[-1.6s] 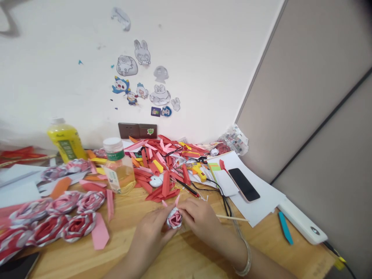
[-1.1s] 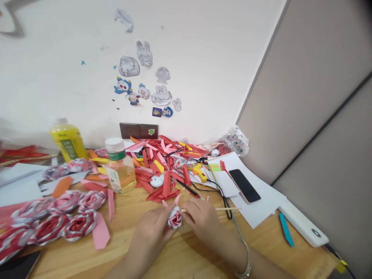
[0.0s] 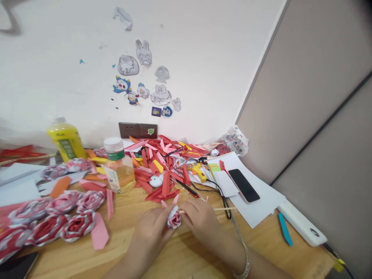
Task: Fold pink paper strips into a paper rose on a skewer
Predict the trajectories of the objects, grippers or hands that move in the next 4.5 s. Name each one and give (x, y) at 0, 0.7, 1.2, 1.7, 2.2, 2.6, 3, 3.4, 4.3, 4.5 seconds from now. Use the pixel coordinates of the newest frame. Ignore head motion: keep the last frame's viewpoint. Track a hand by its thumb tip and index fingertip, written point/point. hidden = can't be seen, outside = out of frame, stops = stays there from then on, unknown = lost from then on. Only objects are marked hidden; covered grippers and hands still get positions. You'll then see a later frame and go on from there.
pink and white paper rose: (174, 219) (174, 219) (175, 220) (174, 210) (173, 222) stops
wooden skewer: (212, 210) (211, 208) (210, 207) (217, 209) (213, 202) (213, 212) (211, 210) (213, 215) (215, 213) (214, 211)
left hand: (176, 222)/(176, 206) (175, 221)/(176, 206) (175, 222)/(177, 207) (175, 219)/(174, 201) (177, 231)/(179, 206) (178, 228)/(178, 209) (176, 225)/(177, 211) stops
right hand: (181, 209)/(180, 214) (181, 210)/(178, 211) (181, 211)/(178, 212) (184, 202)/(182, 205) (182, 209)/(182, 211) (181, 210)/(179, 210) (176, 218)/(177, 220) (179, 215)/(180, 221) (180, 218)/(181, 220) (181, 217)/(180, 217)

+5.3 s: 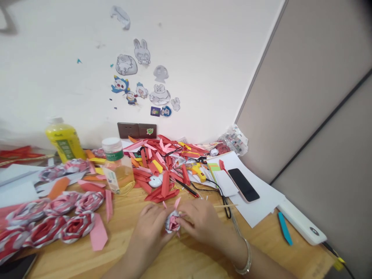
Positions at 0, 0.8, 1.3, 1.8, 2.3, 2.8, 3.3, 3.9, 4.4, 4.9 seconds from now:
pink and white paper rose: (173, 222) (174, 223) (174, 223) (173, 222) (173, 221) (173, 222) (169, 215) (174, 216) (164, 206) (165, 202)
wooden skewer: (212, 208) (211, 209) (211, 208) (213, 207) (212, 209) (213, 210) (216, 207) (213, 202) (219, 205) (217, 224)
left hand: (176, 221)/(178, 210) (177, 221)/(179, 210) (176, 222)/(177, 210) (175, 221)/(177, 208) (174, 220)/(176, 208) (174, 219)/(177, 207) (174, 218)/(173, 206) (175, 223)/(178, 206) (170, 212)/(166, 208) (172, 211)/(164, 199)
right hand: (177, 219)/(178, 215) (177, 215)/(179, 216) (179, 214)/(178, 217) (180, 215)/(179, 215) (181, 214)/(180, 218) (182, 213)/(181, 218) (182, 210)/(186, 212) (180, 217)/(181, 215) (188, 198)/(185, 196) (176, 202)/(174, 205)

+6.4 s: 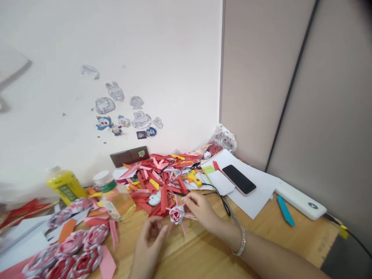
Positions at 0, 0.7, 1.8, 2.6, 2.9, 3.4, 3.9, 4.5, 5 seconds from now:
pink and white paper rose: (177, 214) (167, 222) (173, 228) (171, 224) (178, 229) (177, 236) (174, 238) (174, 241) (177, 243)
wooden skewer: (208, 194) (222, 226) (218, 225) stops
left hand: (169, 225)/(164, 223) (172, 226)/(167, 219) (182, 234)/(177, 232) (180, 232)/(175, 233) (184, 241)/(178, 244) (172, 225)/(177, 221) (172, 232)/(174, 227) (171, 232)/(172, 232) (176, 223)/(174, 228)
right hand: (183, 199)/(184, 206) (179, 208)/(177, 214) (178, 212)/(178, 215) (178, 217)/(177, 216) (177, 217)/(177, 216) (175, 226)/(176, 225) (173, 231)/(173, 228) (173, 231)/(176, 230) (173, 229)/(178, 222)

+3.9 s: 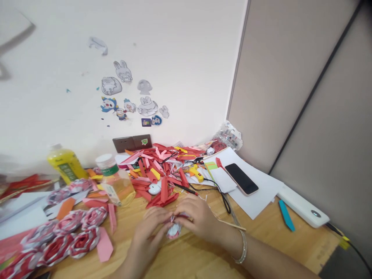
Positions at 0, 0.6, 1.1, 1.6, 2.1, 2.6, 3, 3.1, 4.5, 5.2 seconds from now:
pink and white paper rose: (174, 229) (173, 231) (175, 233) (176, 232) (176, 233) (176, 235) (176, 242) (176, 241) (175, 239) (175, 245)
left hand: (172, 223)/(174, 218) (171, 222)/(171, 222) (176, 214)/(173, 218) (173, 219)/(174, 218) (171, 228)/(176, 231) (177, 219)/(175, 224) (178, 228)/(175, 232) (178, 229)/(175, 233) (173, 220)/(167, 223) (174, 223)/(170, 225)
right hand: (173, 222)/(173, 218) (173, 221)/(176, 221) (172, 219)/(177, 213) (172, 218)/(176, 217) (175, 222)/(177, 229) (175, 221)/(178, 219) (175, 229)/(178, 228) (174, 229)/(177, 228) (175, 225)/(169, 226) (172, 233)/(167, 233)

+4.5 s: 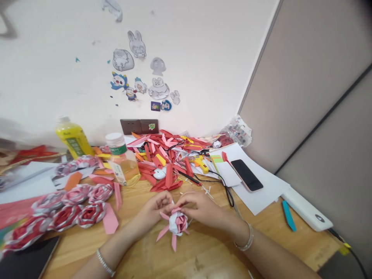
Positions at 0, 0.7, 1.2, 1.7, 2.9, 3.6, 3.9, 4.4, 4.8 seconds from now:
pink and white paper rose: (178, 222) (178, 228) (178, 224) (176, 224) (175, 198) (177, 216) (178, 214) (180, 207) (180, 209)
wooden skewer: (218, 211) (218, 213) (219, 209) (217, 213) (220, 204) (220, 211) stops
left hand: (177, 205)/(171, 207) (178, 208)/(173, 210) (179, 206)/(171, 208) (178, 204)/(170, 207) (166, 192)/(164, 194) (180, 202)/(179, 199) (179, 203)/(179, 199) (178, 204)/(179, 203) (176, 203)/(179, 203)
right hand: (179, 210)/(173, 210) (176, 217)/(171, 216) (177, 211)/(169, 212) (181, 214)/(171, 222) (186, 188)/(183, 190) (179, 203)/(177, 197) (178, 201)/(181, 198) stops

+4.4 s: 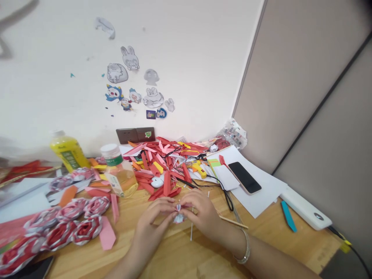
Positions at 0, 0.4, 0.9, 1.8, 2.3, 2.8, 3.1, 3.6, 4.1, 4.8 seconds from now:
pink and white paper rose: (178, 215) (179, 217) (182, 221) (181, 214) (180, 218) (181, 220) (181, 223) (178, 233) (178, 236) (180, 237)
left hand: (177, 212)/(177, 212) (174, 212)/(177, 211) (176, 211)/(179, 205) (176, 214)/(179, 211) (178, 213)/(181, 209) (178, 213)/(177, 211) (180, 212)/(178, 212) (183, 214)/(175, 213) (184, 220)/(176, 219) (183, 222)/(176, 228)
right hand: (178, 210)/(178, 209) (178, 210)/(178, 209) (178, 207)/(177, 205) (180, 208)/(180, 206) (179, 211)/(179, 209) (178, 211)/(177, 210) (176, 213)/(178, 211) (176, 217)/(182, 214) (176, 223)/(182, 216) (178, 224)/(181, 221)

